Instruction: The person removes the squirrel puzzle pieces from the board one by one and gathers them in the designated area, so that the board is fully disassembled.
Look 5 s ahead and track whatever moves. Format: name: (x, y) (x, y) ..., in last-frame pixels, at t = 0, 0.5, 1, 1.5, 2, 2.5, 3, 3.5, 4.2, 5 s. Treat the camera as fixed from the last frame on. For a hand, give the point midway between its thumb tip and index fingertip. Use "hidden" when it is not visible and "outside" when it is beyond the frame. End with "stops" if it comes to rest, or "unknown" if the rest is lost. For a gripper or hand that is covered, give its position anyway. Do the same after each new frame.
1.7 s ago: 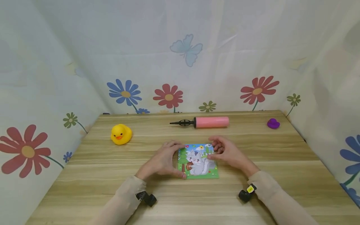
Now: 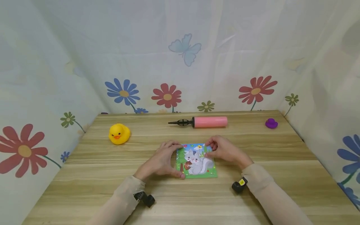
blue and green puzzle piece with flower and fence: (206, 150) (206, 150) (206, 150) (206, 150) (206, 150) (207, 150) (207, 150) (206, 150) (208, 146) (245, 124)
right hand: (201, 150) (202, 150) (201, 150) (202, 151) (202, 150) (202, 150) (201, 150) (203, 149) (205, 145) (241, 122)

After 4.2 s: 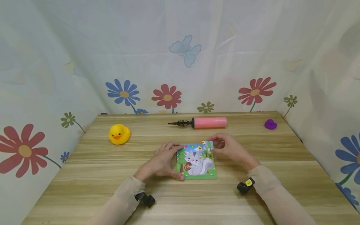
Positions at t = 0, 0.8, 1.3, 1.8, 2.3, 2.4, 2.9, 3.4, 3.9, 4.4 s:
blue and green puzzle piece with flower and fence: (208, 146) (245, 124) (255, 136) (254, 143) (252, 146) stops
right hand: (205, 145) (241, 123) (250, 134) (249, 141) (248, 144) (247, 144) (248, 144) (247, 144) (249, 141) (251, 127)

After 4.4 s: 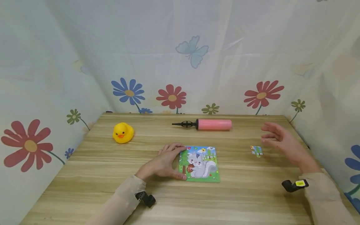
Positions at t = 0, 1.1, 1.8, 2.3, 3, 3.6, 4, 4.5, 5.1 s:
right hand: (257, 130) (224, 133) (209, 151) (208, 155) (205, 161) stops

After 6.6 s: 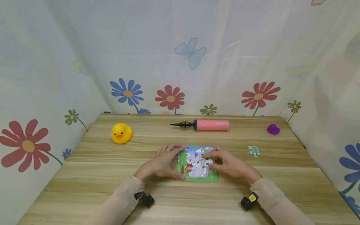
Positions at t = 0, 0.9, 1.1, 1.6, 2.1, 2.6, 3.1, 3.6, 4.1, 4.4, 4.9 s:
puzzle piece with white squirrel tail top: (208, 161) (208, 161) (208, 161) (207, 162) (207, 162) (207, 162) (208, 161) (207, 160) (208, 159) (212, 152) (230, 138)
right hand: (201, 160) (201, 160) (201, 160) (200, 160) (201, 161) (200, 161) (200, 160) (200, 159) (202, 158) (207, 151) (224, 138)

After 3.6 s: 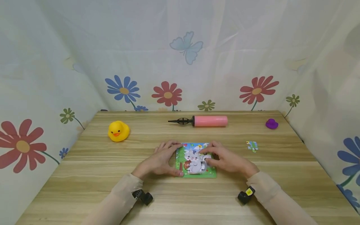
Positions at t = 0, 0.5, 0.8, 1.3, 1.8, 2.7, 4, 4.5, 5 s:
puzzle piece with white squirrel tail top: (205, 157) (206, 156) (210, 149) (228, 134) (246, 131) (258, 157) (257, 162) stops
right hand: (198, 156) (200, 155) (205, 148) (222, 134) (239, 132) (252, 155) (250, 159) (252, 155) (250, 135)

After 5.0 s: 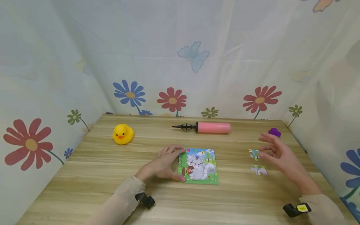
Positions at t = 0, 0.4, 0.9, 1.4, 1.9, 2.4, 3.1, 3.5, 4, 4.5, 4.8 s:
green puzzle piece with squirrel tail base: (209, 176) (209, 176) (209, 176) (209, 176) (209, 176) (210, 175) (210, 174) (211, 173) (213, 171) (216, 165) (221, 156)
right hand: (253, 142) (233, 136) (217, 146) (208, 160) (205, 167) (205, 172) (205, 172) (205, 171) (208, 168) (211, 162) (216, 154)

